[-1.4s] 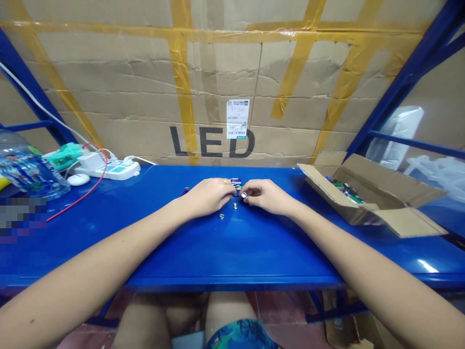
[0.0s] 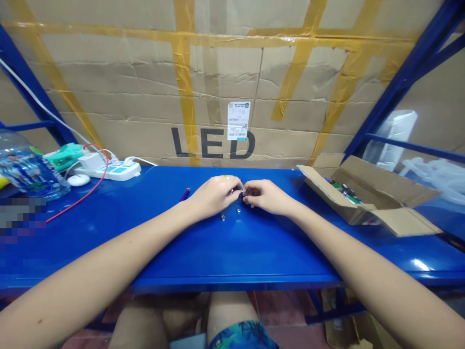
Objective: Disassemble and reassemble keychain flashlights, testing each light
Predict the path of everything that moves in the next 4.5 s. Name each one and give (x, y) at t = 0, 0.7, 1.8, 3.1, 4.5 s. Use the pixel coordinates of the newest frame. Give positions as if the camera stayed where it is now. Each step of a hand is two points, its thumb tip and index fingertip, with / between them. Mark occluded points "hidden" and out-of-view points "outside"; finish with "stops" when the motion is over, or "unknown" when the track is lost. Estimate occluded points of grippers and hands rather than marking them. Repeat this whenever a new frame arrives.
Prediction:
red keychain flashlight: (244, 194) (245, 192) (243, 192) (237, 179) (238, 187)
silver button battery: (239, 211) (238, 210) (241, 194) hidden hidden
small metal flashlight plug: (223, 217) (223, 217) (223, 217) (244, 178) hidden
left hand: (239, 191)/(241, 191) (236, 204)/(238, 206) (238, 193)/(238, 188) (238, 182)/(239, 182) (237, 187)/(240, 188)
right hand: (247, 199)/(245, 199) (248, 199)/(244, 198) (243, 198)/(242, 200) (248, 178)/(249, 179) (238, 185)/(248, 188)

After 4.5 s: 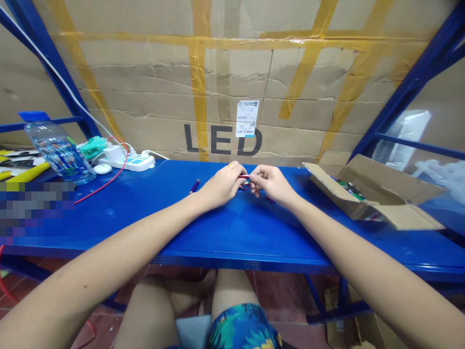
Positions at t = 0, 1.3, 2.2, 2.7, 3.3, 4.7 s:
red keychain flashlight: (245, 177) (246, 179) (247, 178) (238, 170) (239, 177) (243, 178)
flashlight end cap with carabiner: (268, 198) (268, 198) (268, 198) (267, 194) (250, 190) (251, 181)
left hand: (244, 177)/(247, 179) (246, 180)/(247, 182) (246, 180)/(246, 181) (239, 170)/(240, 172) (243, 183)/(246, 179) (245, 181)/(244, 181)
right hand: (245, 175)/(254, 179) (245, 174)/(257, 180) (245, 175)/(256, 179) (264, 192)/(273, 196) (254, 194)/(255, 197) (253, 178)/(256, 182)

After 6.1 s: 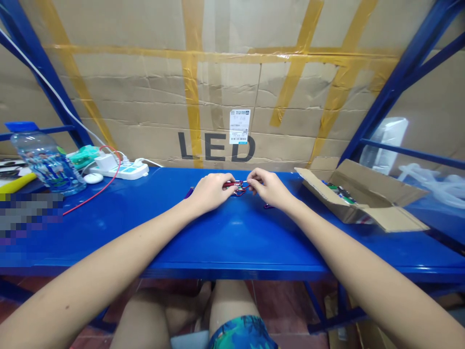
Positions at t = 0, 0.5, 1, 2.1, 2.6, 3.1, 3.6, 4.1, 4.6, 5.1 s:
red keychain flashlight: (232, 183) (234, 179) (238, 186) (240, 189) (241, 190) (240, 190) (242, 188) (242, 187) (245, 186) (246, 185)
left hand: (235, 187)/(235, 186) (233, 180)/(236, 179) (239, 177)/(244, 180) (207, 150)/(232, 162) (207, 149)/(233, 163) (208, 150)/(233, 165) (204, 149)/(231, 164) (207, 151)/(232, 165) stops
right hand: (249, 179)/(248, 183) (240, 190)/(240, 191) (236, 189)/(241, 193) (240, 192)/(239, 198) (240, 194)/(239, 200) (242, 192)/(245, 199) (242, 192)/(241, 199) (244, 192)/(246, 198) (249, 189)/(247, 194) (248, 188)/(244, 193)

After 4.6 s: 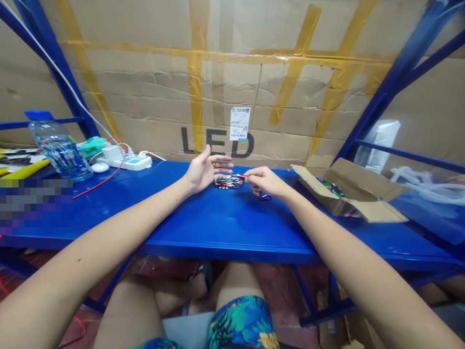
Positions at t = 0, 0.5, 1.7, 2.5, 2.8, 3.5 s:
red keychain flashlight: (242, 177) (243, 177) (242, 178) (243, 177) (239, 179) (231, 167)
left hand: (210, 144)/(234, 158) (210, 144)/(234, 159) (210, 143)/(234, 160) (227, 166)/(226, 173) (233, 179)/(233, 176) (225, 168)/(222, 169)
right hand: (245, 180)/(243, 185) (245, 179)/(241, 184) (244, 180)/(243, 186) (244, 180)/(243, 183) (240, 183)/(237, 184) (242, 167)/(237, 169)

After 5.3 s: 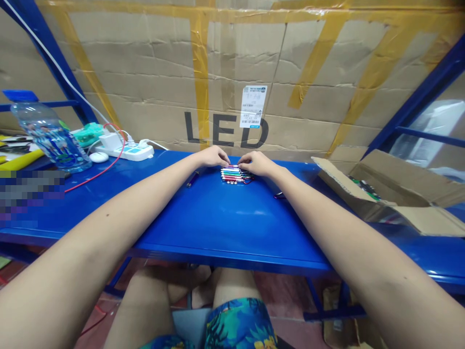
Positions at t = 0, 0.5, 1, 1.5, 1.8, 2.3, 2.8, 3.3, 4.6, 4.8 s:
right hand: (240, 165)/(237, 166) (242, 163)/(236, 166) (241, 163)/(233, 164) (241, 163)/(233, 164) (241, 163)/(233, 164) (240, 165)/(234, 164) (241, 164)/(234, 165) (239, 166)/(231, 166) (246, 171)/(244, 178) (245, 172)/(244, 180)

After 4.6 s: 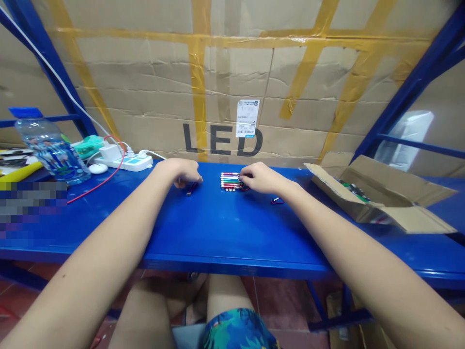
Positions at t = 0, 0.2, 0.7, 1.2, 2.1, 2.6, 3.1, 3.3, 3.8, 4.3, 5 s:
purple keychain flashlight: (193, 188) (192, 189) (223, 204) (232, 209) (249, 182) (250, 182) (250, 182) (249, 185) (247, 186) (247, 177) (247, 174)
left hand: (203, 176)/(197, 173) (203, 184)/(201, 180) (224, 196)/(226, 196) (223, 194)/(216, 198) (229, 187)/(230, 193) (229, 188)/(231, 194) (227, 189)/(229, 195) (228, 195)/(226, 197) (226, 201)/(225, 200) (244, 170)/(248, 172) (247, 172)/(248, 176)
right hand: (244, 179)/(242, 185) (242, 179)/(242, 187) (229, 193)/(236, 199) (234, 218)/(239, 215) (255, 190)/(257, 188) (255, 190)/(257, 188) (256, 192)/(255, 189) (254, 195)/(252, 191) (254, 197)/(253, 195) (251, 184)/(241, 181) (247, 179)/(242, 177)

